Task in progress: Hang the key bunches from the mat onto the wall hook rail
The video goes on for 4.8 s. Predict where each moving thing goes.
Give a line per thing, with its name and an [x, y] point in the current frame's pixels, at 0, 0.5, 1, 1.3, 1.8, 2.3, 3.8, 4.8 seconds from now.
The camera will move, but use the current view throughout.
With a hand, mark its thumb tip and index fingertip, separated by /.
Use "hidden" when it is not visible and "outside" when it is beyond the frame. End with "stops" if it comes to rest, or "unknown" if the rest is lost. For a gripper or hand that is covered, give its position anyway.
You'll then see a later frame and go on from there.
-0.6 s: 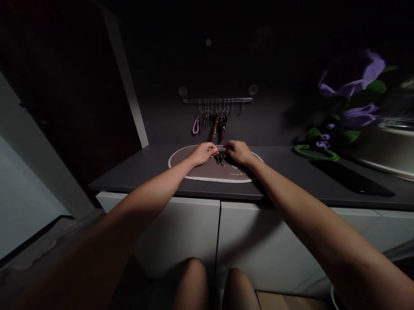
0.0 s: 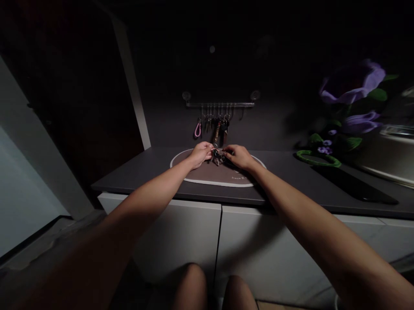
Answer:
key bunch with black fob: [218, 156] [214, 153] [214, 153] [217, 153] [222, 153] [226, 149] hidden hidden
left hand: [213, 146]/[212, 147] [213, 141]/[212, 144] [213, 142]/[213, 143] [214, 142]/[213, 143] [221, 148]/[220, 147] [219, 151]/[220, 152] stops
right hand: [224, 153]/[222, 152] [220, 152]/[217, 147] [222, 149]/[219, 148] [224, 145]/[222, 146] [226, 141]/[225, 143] [232, 138]/[232, 140] unknown

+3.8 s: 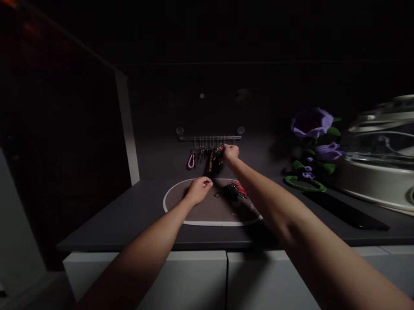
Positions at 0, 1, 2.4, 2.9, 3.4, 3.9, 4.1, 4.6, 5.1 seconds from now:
key bunch with dark green fob: [231, 191] [231, 191] [231, 191] [230, 189] [229, 185] [219, 177] [219, 178] [221, 180] [223, 183]
left hand: [212, 184]/[213, 185] [211, 183]/[213, 185] [232, 190]/[227, 190] [231, 190]/[227, 182] [229, 182]/[224, 177] [218, 172]/[222, 170] [217, 173]/[222, 170] [220, 172]/[224, 171] [219, 176]/[221, 172]

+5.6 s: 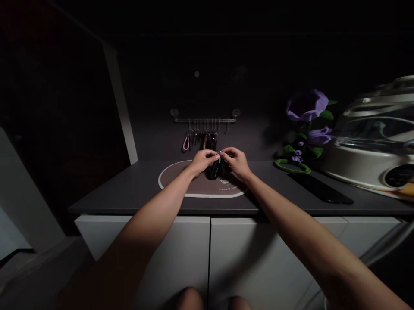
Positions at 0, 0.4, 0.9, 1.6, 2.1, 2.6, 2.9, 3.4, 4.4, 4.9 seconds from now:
key bunch with dark green fob: [215, 168] [213, 165] [222, 152] [219, 137] [218, 140] stops
keys with red tag: hidden hidden [229, 164] [229, 164] [229, 164] [229, 164] [229, 164] [225, 164] [219, 165] [216, 160]
left hand: [220, 157]/[219, 155] [218, 153]/[216, 153] [211, 154]/[212, 158] [212, 158]/[212, 162] [211, 158]/[212, 163] [212, 158]/[212, 163] [212, 159]/[213, 163] [213, 162]/[214, 165] [216, 164]/[216, 164] [214, 159]/[215, 160]
right hand: [222, 153]/[221, 153] [221, 153]/[220, 155] [227, 138]/[227, 141] [224, 125]/[223, 129] [224, 129]/[223, 133] [224, 130]/[223, 132] [225, 134]/[224, 133] [225, 159]/[225, 158] [222, 158]/[223, 163] [221, 152]/[219, 156]

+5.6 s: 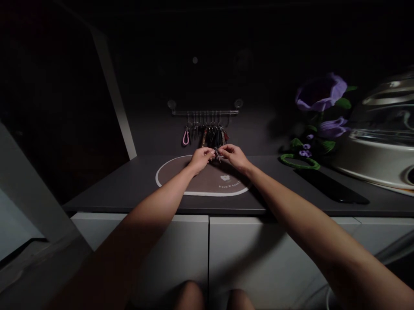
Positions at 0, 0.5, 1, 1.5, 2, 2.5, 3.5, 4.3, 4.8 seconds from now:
key bunch with pink loop strap: [186, 137] [186, 137] [186, 137] [186, 137] [186, 137] [186, 137] [186, 137] [199, 135] [194, 145]
key bunch with brown strap: [204, 138] [204, 138] [204, 138] [204, 138] [204, 138] [204, 138] [204, 138] [204, 141] [201, 152]
key bunch with dark green fob: [219, 137] [219, 137] [219, 137] [219, 137] [219, 137] [219, 137] [219, 137] [217, 136] [216, 124]
keys with red tag: [217, 155] [219, 155] [230, 143] [233, 129] [232, 130] [232, 133] [229, 131] hidden hidden
left hand: [216, 151]/[216, 153] [219, 153]/[219, 154] [217, 158]/[218, 160] [216, 160]/[218, 162] [216, 159]/[218, 161] [219, 146]/[208, 131] [192, 153]/[176, 138] [198, 120]/[199, 126] unknown
right hand: [219, 150]/[219, 151] [220, 150]/[222, 151] [231, 137]/[233, 141] [234, 119]/[235, 122] [233, 125]/[235, 126] [231, 126]/[232, 124] [228, 147]/[238, 133] [225, 123]/[224, 125] [224, 117]/[226, 116]

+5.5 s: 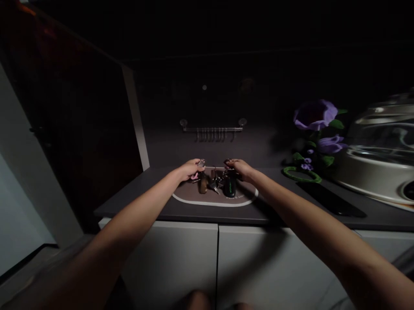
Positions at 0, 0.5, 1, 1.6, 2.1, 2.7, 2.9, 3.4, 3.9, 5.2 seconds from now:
key bunch with pink loop strap: [195, 177] [186, 181] [186, 181] [186, 181] [186, 181] [191, 178] [190, 178] [187, 173] [187, 173] [191, 149]
left hand: [206, 169]/[205, 164] [193, 179]/[196, 169] [177, 163]/[178, 185] [193, 163]/[190, 175] [198, 171]/[198, 171] [197, 175]/[197, 175] [196, 171]/[196, 171] [195, 163]/[193, 163] [197, 163]/[195, 164] [190, 162]/[192, 167]
right hand: [225, 163]/[226, 163] [223, 178]/[222, 175] [227, 163]/[224, 184] [226, 160]/[222, 179] [206, 164]/[206, 163] [203, 168]/[201, 168] [203, 168]/[200, 168] [198, 167]/[198, 164] [198, 168]/[197, 166] [199, 137]/[199, 140]

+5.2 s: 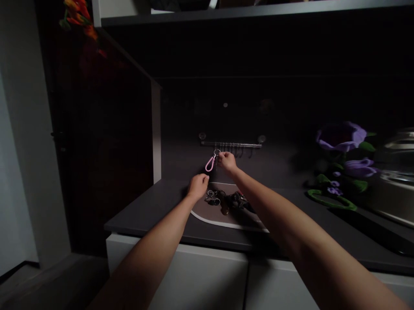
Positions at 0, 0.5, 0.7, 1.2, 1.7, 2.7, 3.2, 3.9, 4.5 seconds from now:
small metal key bunch: [212, 197] [212, 197] [212, 197] [212, 197] [212, 197] [210, 191] [212, 185] [213, 186] [218, 180]
left hand: [208, 177]/[209, 182] [207, 176]/[208, 181] [206, 176]/[208, 181] [206, 179]/[209, 181] [207, 187]/[210, 186] [206, 186]/[207, 189] [209, 181]/[209, 182] [213, 180]/[211, 180] [215, 180]/[214, 178]

